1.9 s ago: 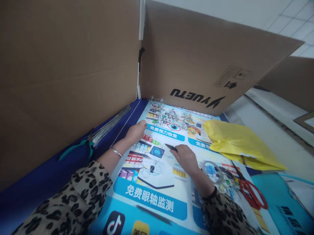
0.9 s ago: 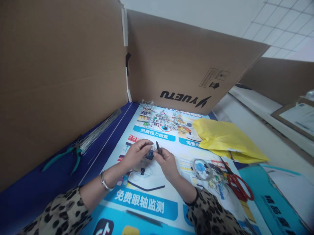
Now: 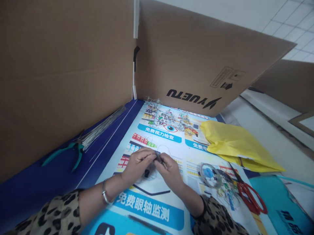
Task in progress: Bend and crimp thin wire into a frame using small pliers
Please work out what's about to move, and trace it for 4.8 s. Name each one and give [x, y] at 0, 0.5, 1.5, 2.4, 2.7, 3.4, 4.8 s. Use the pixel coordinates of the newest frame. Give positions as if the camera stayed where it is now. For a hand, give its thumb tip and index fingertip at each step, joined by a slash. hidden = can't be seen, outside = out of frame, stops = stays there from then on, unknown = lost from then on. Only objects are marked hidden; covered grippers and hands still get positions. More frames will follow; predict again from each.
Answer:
small dark-tipped pliers: [160, 159] [158, 159] [149, 179] [147, 181] stops
thin wire frame: [158, 153] [149, 153] [142, 175] [139, 178] [138, 177] [140, 176] [139, 180]
left hand: [155, 155]/[158, 158] [147, 145]/[146, 148] [134, 173]/[134, 176] [135, 175]/[135, 177] [134, 174]/[134, 177] [135, 175]/[134, 177] [139, 181]/[137, 182]
right hand: [157, 161]/[160, 166] [156, 161]/[155, 157] [153, 180]/[153, 177] stops

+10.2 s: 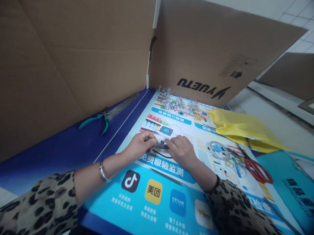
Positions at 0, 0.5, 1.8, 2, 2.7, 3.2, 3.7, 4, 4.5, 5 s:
right hand: [168, 145]/[166, 141] [167, 146]/[165, 142] [167, 146]/[165, 143] [168, 147]/[165, 144] [166, 151]/[165, 150] [167, 148]/[165, 145] [167, 147]/[166, 144] [167, 148]/[165, 145] [166, 152]/[165, 149] [166, 152]/[163, 149]

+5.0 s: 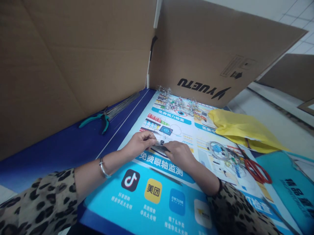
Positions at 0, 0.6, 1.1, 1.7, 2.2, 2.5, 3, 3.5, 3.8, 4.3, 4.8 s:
right hand: [165, 151]/[163, 148] [165, 151]/[162, 148] [166, 148]/[164, 144] [167, 147]/[165, 145] [166, 149]/[164, 146] [166, 150]/[164, 148] [166, 151]/[165, 150] [166, 150]/[166, 149] [166, 150]/[167, 150] [167, 152]/[168, 152] [168, 153]/[169, 154]

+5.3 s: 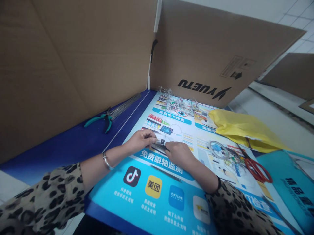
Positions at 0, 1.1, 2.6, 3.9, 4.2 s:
small dark-tipped pliers: [163, 148] [164, 146] [180, 135] [167, 144] [166, 144]
thin wire frame: [158, 140] [158, 137] [168, 125] [164, 136] [164, 136]
left hand: [157, 140]/[155, 142] [155, 134]/[154, 139] [161, 121]/[161, 127] [162, 131]/[162, 138] [163, 131]/[162, 139]
right hand: [166, 150]/[167, 150] [164, 149]/[166, 150] [177, 137]/[175, 133] [167, 147]/[170, 142] [168, 147]/[169, 141]

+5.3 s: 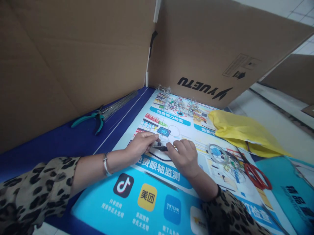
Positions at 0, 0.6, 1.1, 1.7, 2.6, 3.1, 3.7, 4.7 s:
left hand: [159, 134]/[159, 142] [159, 136]/[156, 143] [157, 134]/[159, 139] [158, 133]/[160, 135] [156, 132]/[158, 137] [159, 134]/[159, 139] stops

